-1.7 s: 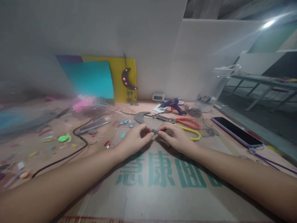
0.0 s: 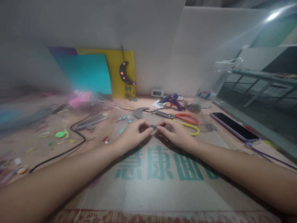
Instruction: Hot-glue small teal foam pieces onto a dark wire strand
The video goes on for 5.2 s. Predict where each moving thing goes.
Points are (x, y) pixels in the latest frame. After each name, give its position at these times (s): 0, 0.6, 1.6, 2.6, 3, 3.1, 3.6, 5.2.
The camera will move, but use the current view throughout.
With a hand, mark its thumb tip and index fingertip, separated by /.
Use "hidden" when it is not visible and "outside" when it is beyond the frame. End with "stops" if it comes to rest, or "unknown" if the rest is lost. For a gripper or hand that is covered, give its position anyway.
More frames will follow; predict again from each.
small teal foam piece: (154, 127) (156, 130) (154, 126) (141, 111) (149, 120) (151, 122) (155, 128) (152, 125)
dark wire strand: hidden hidden (162, 128) (161, 118) (164, 145) (165, 144) (171, 151) (167, 147)
left hand: (153, 129)/(150, 131) (154, 132)/(153, 134) (153, 127)/(151, 130) (138, 113)/(138, 117) (146, 121)/(145, 123) (148, 123)/(147, 125) (153, 129)/(152, 132) (150, 126)/(149, 128)
right hand: (158, 127)/(157, 129) (159, 126)/(158, 128) (168, 130)/(163, 127) (184, 130)/(185, 135) unknown

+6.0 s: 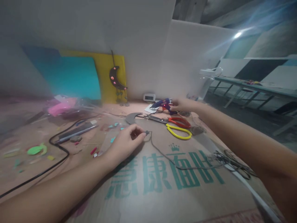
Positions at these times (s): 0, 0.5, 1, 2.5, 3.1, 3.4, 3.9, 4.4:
blue hot glue gun: (163, 103) (167, 95) (167, 109) (171, 122) (162, 120) (160, 126) (167, 120) (164, 131)
small teal foam piece: (147, 132) (148, 132) (147, 130) (144, 127) (145, 127) (143, 125) (143, 126) (141, 124)
dark wire strand: (162, 154) (162, 154) (161, 153) (150, 137) (164, 154) (166, 154) (159, 146) (152, 140)
left hand: (145, 133)/(143, 135) (145, 134)/(143, 135) (144, 132)/(143, 133) (142, 128)/(141, 129) (145, 128)/(141, 129) (144, 128)/(143, 128) (143, 126)/(139, 127) (140, 124)/(138, 126)

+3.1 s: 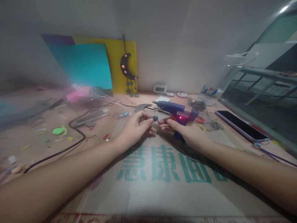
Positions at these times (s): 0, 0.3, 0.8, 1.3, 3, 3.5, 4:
blue hot glue gun: (176, 110) (174, 116) (184, 110) (178, 122) stops
dark wire strand: (174, 147) (176, 147) (169, 138) (162, 132) stops
left hand: (156, 119)/(151, 120) (154, 119)/(153, 119) (153, 117)/(149, 118) (150, 115)/(148, 117) (151, 116)/(149, 118) stops
right hand: (166, 120)/(161, 121) (163, 125)/(158, 125) (171, 119)/(169, 121) (168, 129)/(175, 128) stops

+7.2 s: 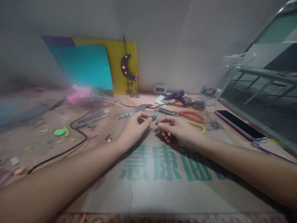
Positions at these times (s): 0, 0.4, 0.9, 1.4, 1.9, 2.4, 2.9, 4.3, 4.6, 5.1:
small teal foam piece: (154, 118) (156, 122) (157, 123) (158, 126) (159, 123) (158, 122) (159, 122) (160, 126) (160, 126) (160, 123)
left hand: (152, 118)/(150, 120) (154, 122)/(153, 124) (155, 124)/(154, 126) (156, 126)/(156, 128) (155, 124)/(155, 125) (156, 122)/(154, 124) (158, 123)/(157, 125) (159, 127)/(160, 129) stops
right hand: (157, 124)/(157, 124) (161, 122)/(161, 111) (163, 123)/(162, 121) (161, 124)/(161, 125) (163, 120)/(158, 120) (161, 121)/(158, 119) (161, 121)/(160, 124) (160, 122)/(159, 125) (161, 122)/(158, 124) (163, 122)/(159, 121)

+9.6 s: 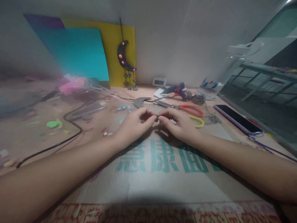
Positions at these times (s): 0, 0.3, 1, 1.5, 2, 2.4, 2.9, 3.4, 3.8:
left hand: (155, 117)/(155, 120) (156, 117)/(156, 119) (154, 111)/(154, 116) (155, 116)/(153, 119) (157, 118)/(157, 119) (157, 118)/(155, 120) (155, 117)/(154, 121) (151, 111)/(153, 116) (156, 116)/(153, 121)
right hand: (160, 118)/(158, 120) (160, 117)/(158, 119) (160, 113)/(160, 117) (159, 115)/(158, 117) (160, 116)/(160, 118) (158, 117)/(157, 117) (161, 111)/(159, 118) stops

